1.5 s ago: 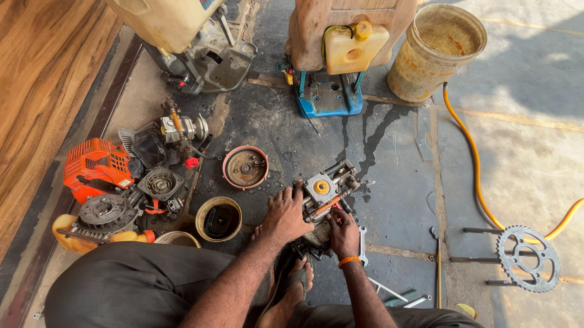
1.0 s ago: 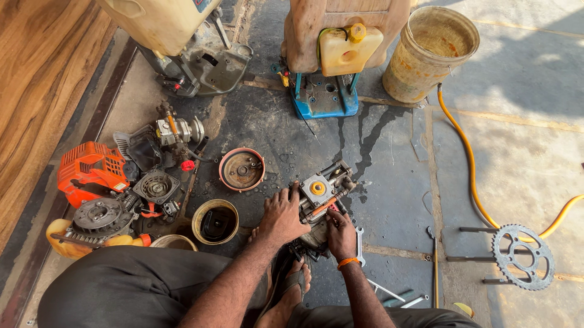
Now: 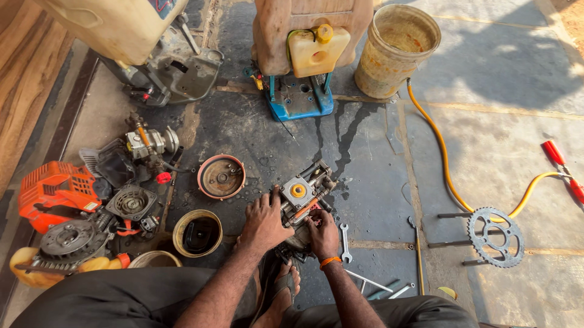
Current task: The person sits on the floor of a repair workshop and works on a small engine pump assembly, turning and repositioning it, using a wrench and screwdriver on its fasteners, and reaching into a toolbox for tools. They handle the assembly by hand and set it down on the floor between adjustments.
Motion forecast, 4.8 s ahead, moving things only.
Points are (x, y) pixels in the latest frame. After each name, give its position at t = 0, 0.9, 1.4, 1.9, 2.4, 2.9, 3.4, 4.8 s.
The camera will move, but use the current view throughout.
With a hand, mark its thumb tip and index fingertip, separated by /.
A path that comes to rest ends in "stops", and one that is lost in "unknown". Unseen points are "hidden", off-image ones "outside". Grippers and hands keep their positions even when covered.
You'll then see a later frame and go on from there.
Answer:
small engine pump assembly with yellow cap: (302, 205) (301, 205) (285, 202) (286, 203) (289, 206) (297, 206) (301, 206) (309, 205)
left hand: (291, 231)/(272, 185) (291, 231)/(272, 186) (276, 226)/(260, 183) (276, 228)/(260, 184) (279, 228)/(262, 187) (285, 232)/(268, 186) (288, 231)/(272, 186) (296, 229)/(279, 186)
right hand: (306, 219)/(314, 215) (306, 219)/(313, 215) (294, 216)/(299, 211) (296, 215)/(299, 209) (297, 218)/(301, 215) (302, 219)/(308, 215) (305, 219)/(310, 215) (314, 218)/(317, 209)

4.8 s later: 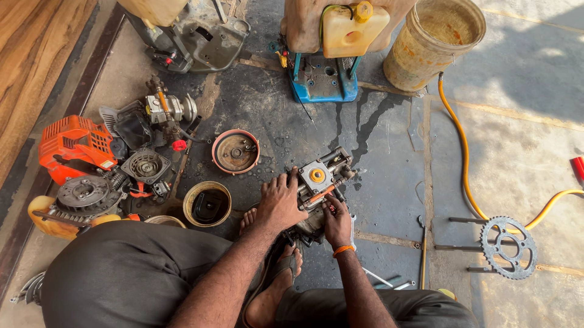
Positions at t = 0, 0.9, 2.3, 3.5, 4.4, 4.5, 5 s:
small engine pump assembly with yellow cap: (318, 190) (322, 190) (321, 191) (331, 192) (308, 189) (304, 190) (310, 196)
left hand: (303, 212)/(291, 167) (303, 212)/(294, 168) (303, 212)/(293, 168) (322, 202)/(315, 162) (291, 165)/(309, 150) (287, 165)/(310, 151) (285, 172)/(316, 154)
right hand: (321, 205)/(325, 196) (322, 205)/(328, 201) (327, 204)/(329, 202) (323, 155)/(323, 148) (400, 214)/(414, 206) (405, 221)/(415, 213) (398, 200)/(407, 201)

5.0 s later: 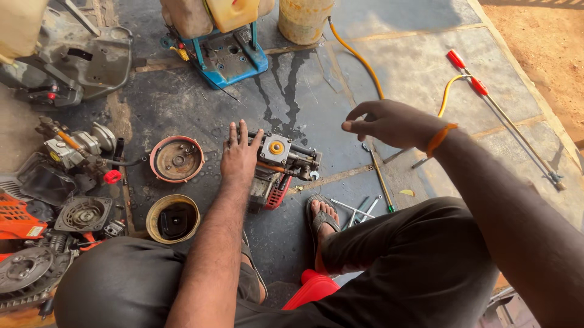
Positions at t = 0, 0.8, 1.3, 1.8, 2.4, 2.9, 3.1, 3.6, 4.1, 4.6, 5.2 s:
small engine pump assembly with yellow cap: (273, 168) (259, 170) (247, 171) (275, 171) (295, 167) (297, 174) (283, 171) (257, 140) (276, 170) (273, 165) (269, 174)
left hand: (239, 157)/(260, 128) (245, 140)/(243, 132) (239, 141)/(223, 132) (268, 142)/(250, 136) (292, 134)/(264, 126) (295, 144)/(266, 141) (309, 124)/(280, 124) (264, 128)/(234, 123) (294, 147)/(275, 142) (252, 150)/(238, 163) (291, 181)/(248, 152)
right hand: (346, 125)/(353, 125) (357, 214)/(356, 210) (323, 237)/(339, 234) (372, 222)/(375, 221) (338, 186)/(337, 180) (349, 178)/(347, 172) (312, 159)/(310, 152) (297, 133)/(292, 122) (450, 187)/(444, 170) (304, 146)/(311, 142) (281, 204)/(276, 207)

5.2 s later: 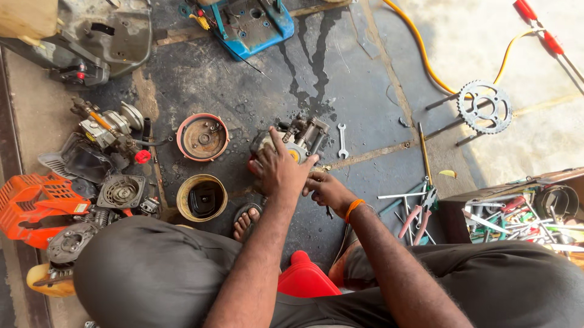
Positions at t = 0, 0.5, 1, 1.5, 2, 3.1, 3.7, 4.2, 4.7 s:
small engine pump assembly with yellow cap: (294, 153) (294, 151) (283, 130) (279, 130) (273, 133) (286, 138) (295, 136) (310, 141) (289, 137)
small dark combination wrench: (326, 205) (337, 174) (294, 179) (305, 163) (328, 199) (332, 222) stops
left hand: (317, 161)/(272, 130) (310, 163)/(266, 123) (291, 130)/(252, 104) (283, 127)/(242, 104) (275, 147)/(269, 145) (250, 164)/(261, 161) (250, 129)/(256, 132) (268, 130)/(268, 138) (246, 133)/(245, 138)
right hand: (306, 184)/(302, 186) (341, 161)/(334, 162) (298, 171)/(292, 173) (311, 148)/(304, 147) (328, 205)/(330, 205) (305, 97)/(309, 103) (327, 104)/(333, 112) (367, 126)/(366, 134) (346, 125)/(340, 142)

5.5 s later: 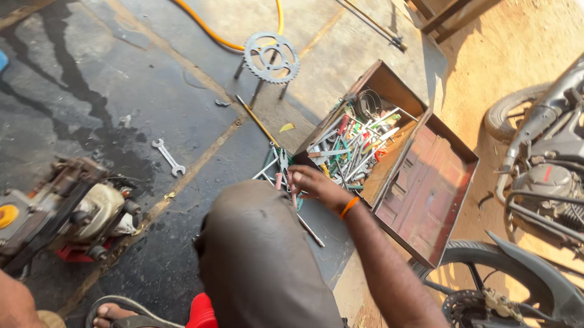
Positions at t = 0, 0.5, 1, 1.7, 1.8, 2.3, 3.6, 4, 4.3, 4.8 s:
small engine pump assembly with yellow cap: hidden hidden (37, 234) (97, 206) (101, 200) (111, 185) (113, 188) (113, 196) (112, 200) (106, 195)
long steel-shaft screwdriver: hidden hidden hidden hidden hidden hidden (197, 187) (194, 195) (188, 198) (185, 200)
right hand: (298, 178)/(291, 171) (350, 158)/(346, 151) (353, 157)/(349, 143) (382, 154)/(386, 147) (387, 153)/(391, 145) (366, 112)/(371, 101) (217, 192)/(230, 196) (209, 200)/(222, 202) (202, 202)/(215, 202) (200, 207)/(213, 208)

